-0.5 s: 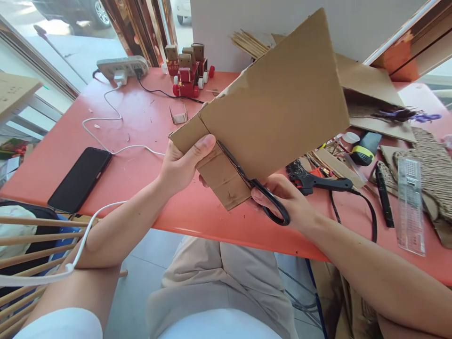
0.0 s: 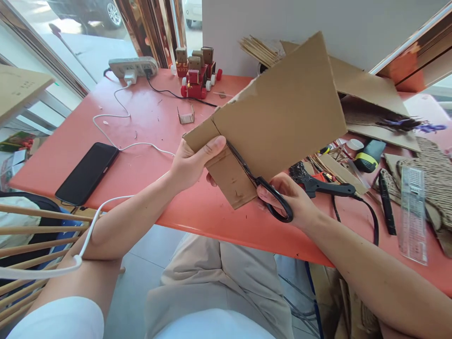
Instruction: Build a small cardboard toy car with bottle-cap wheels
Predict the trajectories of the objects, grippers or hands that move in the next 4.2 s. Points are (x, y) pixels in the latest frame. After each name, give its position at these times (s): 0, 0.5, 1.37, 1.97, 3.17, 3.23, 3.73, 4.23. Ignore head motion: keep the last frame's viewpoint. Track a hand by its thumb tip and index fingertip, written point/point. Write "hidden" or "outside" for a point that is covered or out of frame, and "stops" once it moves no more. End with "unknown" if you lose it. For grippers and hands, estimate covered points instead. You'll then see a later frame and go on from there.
large brown cardboard sheet: (278, 111) (286, 113) (299, 106) (289, 122) (297, 132) (297, 132) (295, 135) (297, 136)
left hand: (239, 136)/(230, 146) (246, 137)/(230, 148) (218, 125)/(213, 154) (241, 136)/(207, 165) (252, 140)/(220, 167) (252, 140)/(218, 167) (249, 138)/(215, 169) (252, 143)/(219, 171)
right hand: (257, 188)/(269, 200) (257, 189)/(264, 197) (259, 190)/(269, 199) (244, 199)/(254, 188) (255, 186)/(259, 203) (253, 187)/(258, 204) (247, 189)/(260, 212) (253, 189)/(246, 197)

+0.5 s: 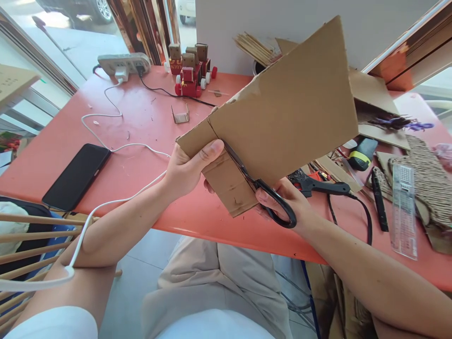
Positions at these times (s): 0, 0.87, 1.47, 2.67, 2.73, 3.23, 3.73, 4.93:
large brown cardboard sheet: (284, 113) (297, 106) (287, 123) (295, 133) (296, 133) (293, 136) (296, 137) (318, 130)
left hand: (243, 139)/(227, 149) (214, 126)/(210, 155) (238, 138)/(203, 167) (249, 142)/(217, 169) (249, 142)/(215, 169) (246, 140)/(211, 171) (250, 145)/(215, 173) (251, 147)/(218, 172)
right hand: (255, 193)/(262, 198) (257, 194)/(267, 200) (242, 203)/(251, 189) (253, 189)/(256, 205) (251, 191)/(255, 206) (245, 192)/(257, 214) (251, 192)/(243, 198) (242, 195)/(253, 201)

